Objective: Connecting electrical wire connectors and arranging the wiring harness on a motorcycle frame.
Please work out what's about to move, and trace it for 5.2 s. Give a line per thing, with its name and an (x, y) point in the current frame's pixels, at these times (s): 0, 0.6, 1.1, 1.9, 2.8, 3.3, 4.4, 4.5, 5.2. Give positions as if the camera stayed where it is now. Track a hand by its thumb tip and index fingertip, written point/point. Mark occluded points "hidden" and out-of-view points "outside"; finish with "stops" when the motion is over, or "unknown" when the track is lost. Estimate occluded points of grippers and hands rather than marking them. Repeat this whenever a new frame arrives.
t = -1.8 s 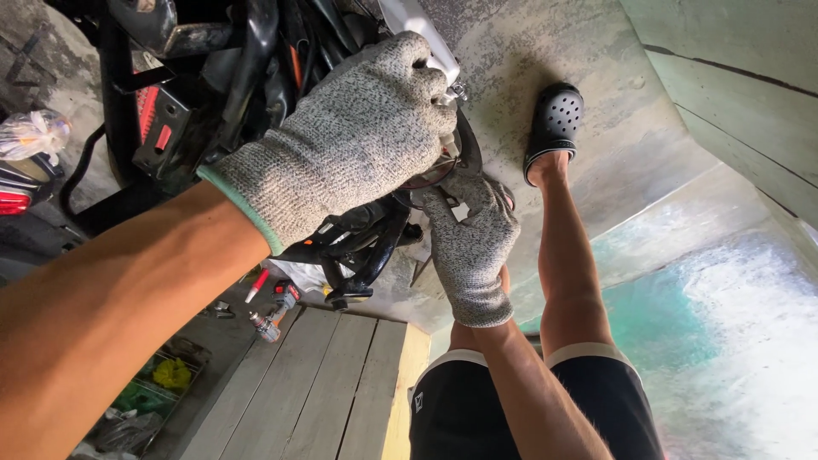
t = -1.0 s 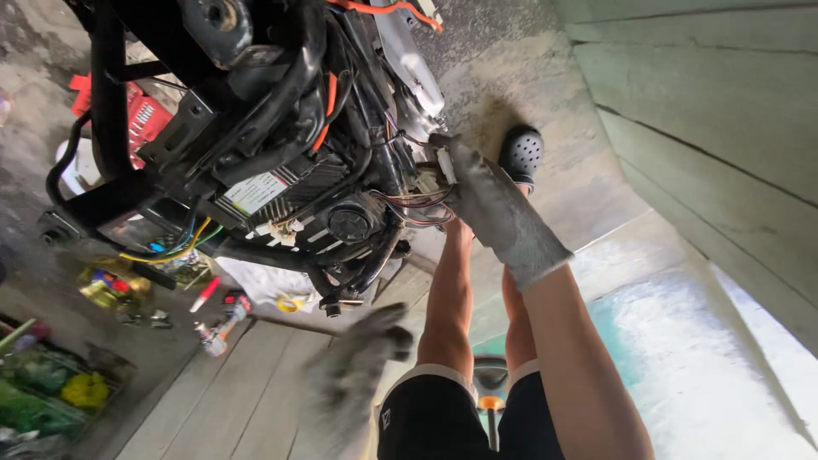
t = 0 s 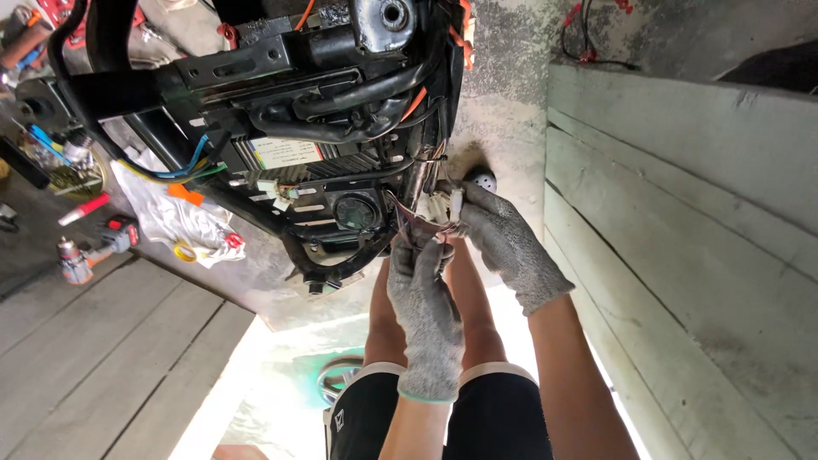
wire bundle with white connectors: (441, 215) (442, 218) (441, 218) (446, 224) (452, 219) (451, 217) (454, 228) (452, 226) (447, 219)
left hand: (410, 253)/(426, 235) (444, 268)/(444, 262) (442, 233)/(449, 229) (439, 228)/(432, 227) (440, 233)/(440, 233) (449, 235)/(442, 226) (445, 241)/(442, 233) (444, 233)/(443, 229) (429, 226)/(435, 229)
right hand: (458, 204)/(446, 191) (461, 216)/(459, 188) (460, 222)/(460, 192) (450, 229)/(452, 210) (469, 225)/(467, 210) (467, 217)/(463, 205) (466, 211)/(456, 199) (473, 231)/(460, 206) (460, 202)/(456, 200)

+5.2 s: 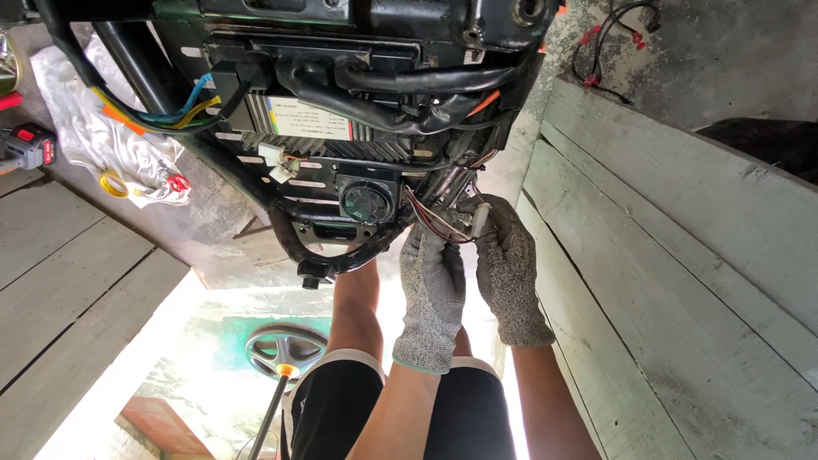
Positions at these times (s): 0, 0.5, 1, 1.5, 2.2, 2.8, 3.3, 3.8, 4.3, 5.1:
wire bundle with white connectors: (458, 222) (464, 211) (462, 209) (459, 206) (466, 203) (447, 199) (438, 202) (441, 195) (438, 191) (470, 189)
left hand: (436, 225)/(441, 229) (435, 231)/(438, 220) (437, 233)/(436, 214) (443, 225)/(441, 210) (451, 228)/(448, 213) (440, 213)/(448, 204) (443, 206)/(450, 200) (442, 206)/(452, 203) (441, 205)/(449, 201) (380, 271)/(386, 255)
right hand: (478, 209)/(470, 203) (476, 221)/(468, 207) (483, 217)/(476, 203) (458, 224)/(467, 201) (465, 220)/(483, 195) (462, 205)/(460, 163) (465, 197)/(509, 160) (444, 214)/(454, 208) (450, 211)/(458, 207) (493, 196)/(500, 193)

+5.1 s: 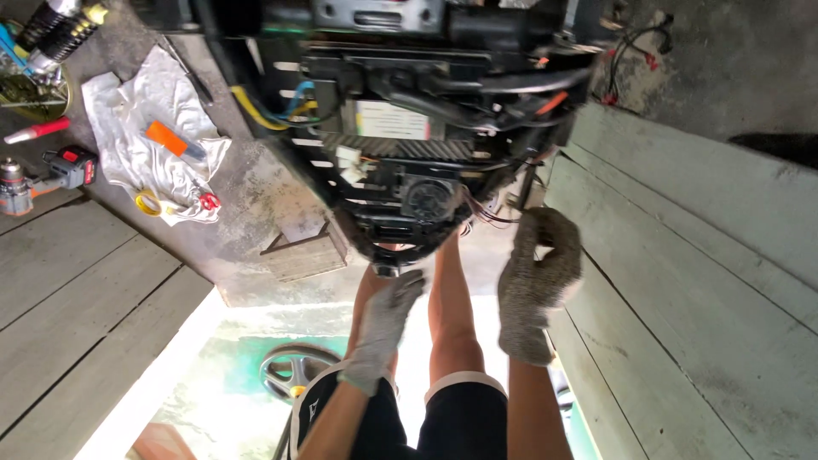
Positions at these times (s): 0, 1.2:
wire bundle with white connectors: (505, 208) (536, 220)
left hand: (408, 291)/(413, 275) (289, 153)/(290, 148)
right hand: (527, 214)/(532, 211) (556, 227)/(559, 226)

